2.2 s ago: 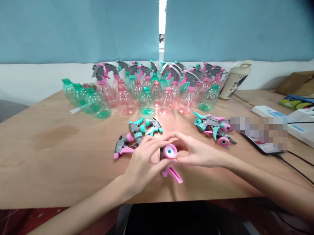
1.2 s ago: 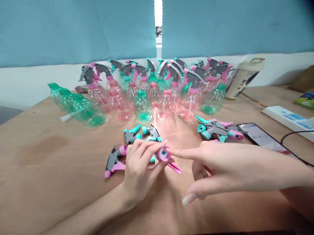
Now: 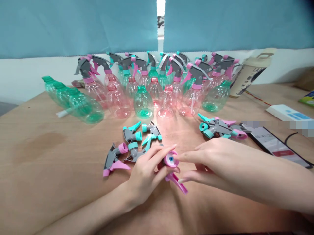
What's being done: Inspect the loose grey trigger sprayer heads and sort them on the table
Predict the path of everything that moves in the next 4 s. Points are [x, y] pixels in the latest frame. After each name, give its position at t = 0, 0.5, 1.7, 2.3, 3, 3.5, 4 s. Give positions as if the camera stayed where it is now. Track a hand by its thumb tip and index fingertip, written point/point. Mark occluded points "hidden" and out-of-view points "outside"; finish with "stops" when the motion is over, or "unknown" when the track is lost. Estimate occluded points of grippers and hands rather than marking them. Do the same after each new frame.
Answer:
grey trigger sprayer head with pink collar and trigger: [171, 167] [172, 169] [175, 172] [171, 174] [171, 168] stops
left hand: [173, 164]/[177, 148] [177, 167]/[179, 150] [179, 168]/[178, 166] [181, 176]/[178, 173] [178, 170]/[176, 156] [178, 171]/[178, 158] [177, 168]/[177, 156]
right hand: [184, 173]/[193, 178] [178, 166]/[178, 171] [181, 169]/[174, 165] [182, 171]/[183, 174] [181, 154]/[179, 166] [185, 155]/[180, 162] [184, 156]/[177, 157]

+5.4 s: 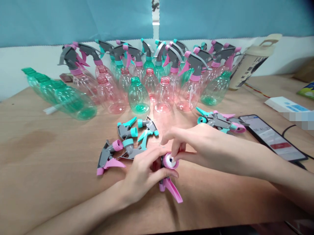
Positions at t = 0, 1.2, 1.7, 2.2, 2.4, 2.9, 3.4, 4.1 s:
grey trigger sprayer head with pink collar and trigger: [168, 170] [168, 165] [167, 166] [168, 167] [167, 166] [174, 167] [182, 164] [219, 155]
grey trigger sprayer head with teal collar and trigger: [132, 151] [132, 151] [132, 151] [132, 151] [132, 151] [132, 151] [132, 151] [138, 150]
left hand: [176, 172]/[173, 157] [175, 164]/[174, 151] [174, 161]/[169, 157] [175, 166]/[170, 161] [175, 164]/[169, 160] [181, 169]/[174, 154] [176, 167]/[179, 148] [146, 152]/[136, 147]
right hand: [177, 155]/[164, 150] [177, 156]/[175, 154] [169, 155]/[165, 153] [179, 154]/[175, 157] [175, 154]/[171, 158] [186, 186]/[178, 146] [180, 175]/[165, 155] [209, 139]/[204, 124]

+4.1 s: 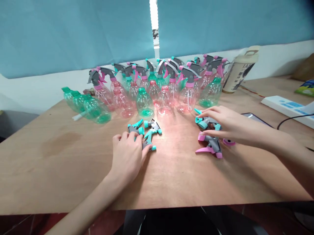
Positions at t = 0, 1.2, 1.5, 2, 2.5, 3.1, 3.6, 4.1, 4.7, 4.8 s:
grey trigger sprayer head with pink collar and trigger: [211, 144] [217, 143] [211, 138] stops
grey trigger sprayer head with teal collar and trigger: [145, 144] [170, 147] [168, 145] [166, 145] [165, 143] [167, 146] [165, 143] stops
left hand: [151, 144]/[143, 141] [177, 148]/[175, 138] [174, 145]/[170, 134] [170, 144]/[165, 136] [169, 145]/[166, 135] [167, 144]/[169, 138] [167, 144]/[167, 136] [168, 146]/[170, 135] [171, 148]/[168, 138] [171, 149]/[167, 137]
right hand: [202, 131]/[198, 120] [213, 148]/[215, 149] [186, 140]/[186, 138] [183, 171]/[178, 154] [179, 156]/[176, 154] [176, 153]/[182, 156] [172, 150]/[180, 156] [173, 140]/[174, 151] [174, 150]/[176, 152] [172, 155]/[173, 154]

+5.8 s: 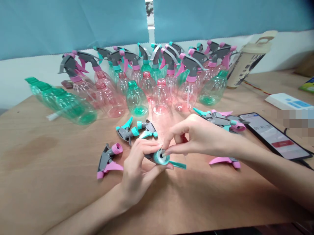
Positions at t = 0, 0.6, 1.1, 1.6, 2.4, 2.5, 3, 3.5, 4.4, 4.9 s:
grey trigger sprayer head with teal collar and trigger: [161, 158] [161, 159] [164, 161] [159, 154] [156, 154] [156, 154] [159, 157] [161, 159] [162, 160] [162, 162]
left hand: [171, 163]/[163, 150] [169, 163]/[164, 152] [170, 163]/[167, 154] [167, 160]/[161, 147] [164, 159]/[158, 146] [164, 159]/[158, 146] [167, 164]/[160, 148] [169, 165]/[163, 150] [168, 164]/[167, 152] [172, 168]/[169, 153]
right hand: [168, 152]/[164, 154] [166, 162]/[164, 158] [172, 157]/[171, 162] [171, 145]/[180, 153] [167, 155]/[168, 159] [168, 155]/[167, 157] [170, 152]/[170, 154] [174, 154]/[164, 147] [173, 159]/[165, 154] [173, 159]/[165, 151]

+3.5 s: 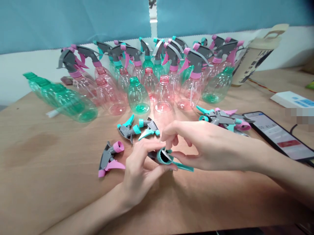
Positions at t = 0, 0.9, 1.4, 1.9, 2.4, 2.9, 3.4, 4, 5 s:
grey trigger sprayer head with pink collar and trigger: [235, 160] [235, 160] [235, 160] [235, 160] [235, 160] [235, 160] [235, 160] [235, 160] [255, 159]
grey trigger sprayer head with teal collar and trigger: [164, 158] [166, 160] [166, 161] [166, 159] [168, 162] [164, 163] [164, 156] [176, 147] [213, 135]
left hand: [172, 164]/[166, 149] [172, 164]/[171, 151] [176, 167]/[173, 152] [173, 164]/[171, 152] [172, 166]/[172, 153] [170, 161]/[169, 154] [172, 162]/[170, 151] [188, 155]/[184, 143] [225, 150]/[222, 132]
right hand: [177, 153]/[167, 145] [177, 158]/[169, 153] [177, 158]/[169, 150] [177, 159]/[169, 149] [175, 162]/[159, 154] [170, 162]/[159, 164] [175, 154]/[166, 154] [236, 176]/[229, 167] [224, 164]/[234, 133]

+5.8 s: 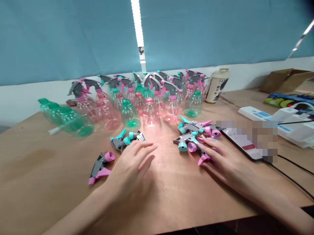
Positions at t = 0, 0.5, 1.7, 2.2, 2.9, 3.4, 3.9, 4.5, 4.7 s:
grey trigger sprayer head with pink collar and trigger: [202, 153] [192, 159] [192, 159] [192, 159] [192, 159] hidden hidden hidden hidden
grey trigger sprayer head with pink collar and trigger: [100, 167] [99, 169] [143, 162] [134, 159] [132, 161] [133, 161] [137, 164] [141, 160] [140, 159]
left hand: [151, 156]/[158, 148] [104, 166]/[105, 157] [149, 162]/[143, 154] [145, 161]/[137, 154] [144, 163]/[138, 155] [145, 160]/[142, 159] [144, 167]/[146, 146] [148, 165]/[148, 151] [146, 164]/[148, 150]
right hand: [206, 161]/[197, 145] [189, 168]/[187, 147] [144, 165]/[146, 161] [142, 176]/[151, 169] [134, 167]/[137, 173] [140, 160]/[135, 161] [150, 172]/[142, 165] [145, 174]/[151, 172] [142, 174]/[155, 171]

